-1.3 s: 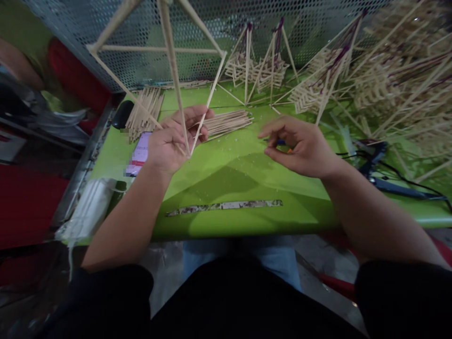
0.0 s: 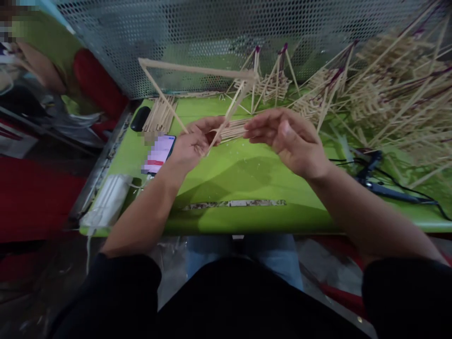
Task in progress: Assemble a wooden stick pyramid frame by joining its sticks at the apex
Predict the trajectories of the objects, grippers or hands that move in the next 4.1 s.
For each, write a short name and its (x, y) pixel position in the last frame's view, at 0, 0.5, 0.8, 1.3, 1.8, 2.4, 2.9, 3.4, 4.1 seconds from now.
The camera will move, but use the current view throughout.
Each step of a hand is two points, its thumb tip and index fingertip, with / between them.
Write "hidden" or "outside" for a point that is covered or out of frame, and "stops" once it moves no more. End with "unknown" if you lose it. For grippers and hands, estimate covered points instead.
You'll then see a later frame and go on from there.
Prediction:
wooden stick pyramid frame: (201, 94) (197, 94) (201, 96) (189, 94) (183, 89) (186, 89) (187, 88) (197, 94) (215, 110)
left hand: (209, 136)/(221, 124) (203, 135)/(213, 121) (201, 135)/(210, 121) (195, 132)/(204, 116) (192, 132)/(202, 112) (198, 129)/(207, 115) (200, 133)/(208, 114) (206, 137)/(214, 123) (211, 147)/(228, 133)
right hand: (275, 124)/(254, 125) (271, 125)/(251, 143) (282, 121)/(281, 141) (421, 71)/(411, 96) (308, 166)/(297, 165) (300, 180)/(300, 183) (349, 247)/(357, 262) (417, 246)/(423, 247) (273, 101)/(281, 89)

